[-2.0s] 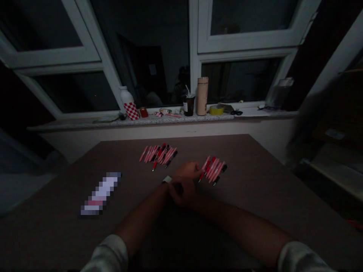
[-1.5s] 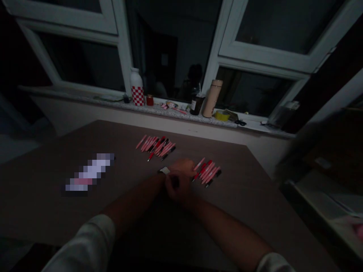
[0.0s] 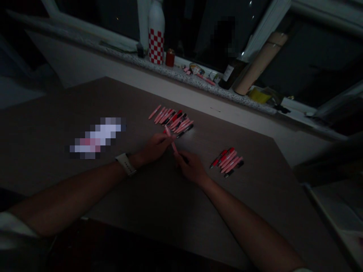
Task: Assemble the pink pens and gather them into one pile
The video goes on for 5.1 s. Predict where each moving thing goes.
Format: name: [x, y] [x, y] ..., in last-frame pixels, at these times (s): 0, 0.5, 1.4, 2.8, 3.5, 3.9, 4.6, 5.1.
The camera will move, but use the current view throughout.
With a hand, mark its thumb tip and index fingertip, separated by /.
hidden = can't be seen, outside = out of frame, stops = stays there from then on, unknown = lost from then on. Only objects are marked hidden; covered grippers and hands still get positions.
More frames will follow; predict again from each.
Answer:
pink pen barrel: [170, 137] [166, 135] [166, 135] [163, 134] [165, 135] [166, 136] stops
right hand: [175, 155]/[172, 159] [178, 151]/[172, 159] [177, 153]/[174, 159] [177, 151]/[179, 150] [183, 147]/[173, 153] [174, 154]/[176, 150] [176, 153]/[177, 148] [178, 151]/[176, 152]

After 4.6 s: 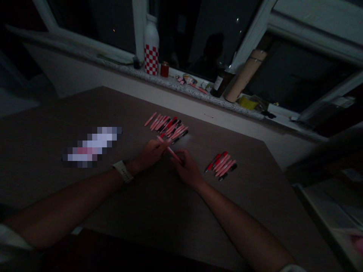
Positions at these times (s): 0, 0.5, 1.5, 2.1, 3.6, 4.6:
pink pen barrel: [162, 141] [164, 143] [162, 142] [165, 144] [202, 147] [200, 147]
short pink pen grip section: [174, 154] [172, 152] [171, 151] [169, 154] [170, 152] [166, 148]
left hand: [171, 141]/[163, 156] [171, 142]/[164, 156] [168, 138]/[163, 154] [171, 142]/[163, 156] [179, 153]/[178, 152] [173, 151]/[172, 151]
right hand: [173, 159]/[174, 154] [174, 156]/[172, 158] [174, 157]/[171, 157] [172, 157]/[168, 157] [192, 147]/[194, 150] [193, 147]/[194, 147]

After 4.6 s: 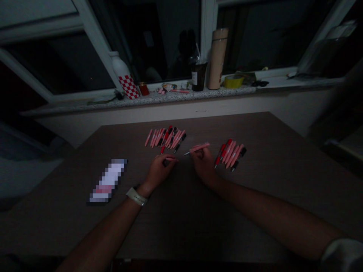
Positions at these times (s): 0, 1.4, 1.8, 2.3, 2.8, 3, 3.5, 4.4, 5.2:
pink pen barrel: [200, 147] [196, 152] [201, 148] [199, 150] [194, 155] [192, 158] [203, 150] [197, 149] [193, 148]
short pink pen grip section: [171, 159] [176, 165] stops
thin white pen refill: [188, 153] [176, 155] [178, 156] [179, 156] [177, 156] [178, 157] [177, 156] stops
right hand: [192, 150]/[193, 149] [188, 153]/[188, 154] [192, 149]/[192, 152] [192, 150]/[191, 151] [189, 158]/[190, 159] [189, 160]/[190, 161] [198, 152]/[199, 152] [194, 154]/[196, 151] [194, 152]/[195, 152]

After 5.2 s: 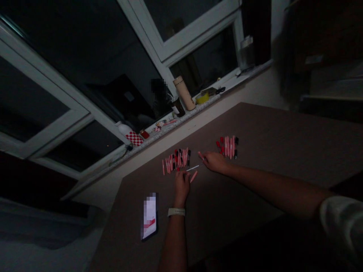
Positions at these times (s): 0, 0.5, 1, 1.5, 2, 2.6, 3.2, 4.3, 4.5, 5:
right hand: [204, 159]/[205, 159] [206, 161]/[207, 159] [206, 161]/[207, 157] [204, 162]/[205, 156] [203, 162]/[202, 154] [205, 165]/[203, 155] [207, 170]/[204, 166] [198, 176]/[193, 172] [199, 176]/[192, 173] [199, 176]/[192, 176]

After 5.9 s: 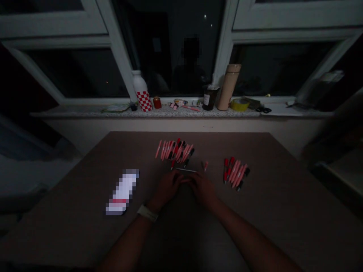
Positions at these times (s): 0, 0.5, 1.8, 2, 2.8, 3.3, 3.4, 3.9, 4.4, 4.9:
left hand: [182, 176]/[182, 178] [184, 177]/[183, 177] [185, 180]/[186, 180] [185, 181]/[185, 180] [191, 184]/[190, 182] [193, 188]/[190, 185] [192, 188]/[190, 184] [182, 175]/[182, 175] [188, 180]/[186, 180] [178, 173]/[177, 172]
right hand: [190, 181]/[187, 178] [192, 181]/[191, 179] [195, 182]/[196, 180] [198, 186]/[197, 186] [197, 185]/[192, 184] [194, 188]/[191, 188] [194, 187]/[192, 188] [194, 187]/[188, 178] [196, 188]/[189, 183] [196, 187]/[192, 187]

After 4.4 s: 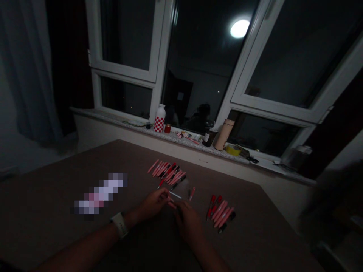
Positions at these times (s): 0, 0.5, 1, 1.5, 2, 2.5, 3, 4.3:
pink pen barrel: [192, 193] [192, 193] [193, 193] [194, 193] [196, 196] [193, 204] [190, 205] [195, 200]
left hand: [172, 198]/[171, 199] [165, 188]/[165, 188] [158, 180]/[158, 180] [165, 188]/[165, 189] [167, 193]/[167, 193] [171, 195]/[171, 195] [174, 197]/[173, 196] [171, 201]/[172, 200]
right hand: [178, 212]/[172, 204] [178, 211]/[174, 210] [190, 201]/[190, 195] [189, 197]/[198, 190] [189, 199]/[194, 194] [190, 199]/[197, 201] [185, 202]/[190, 205] [193, 199]/[193, 199]

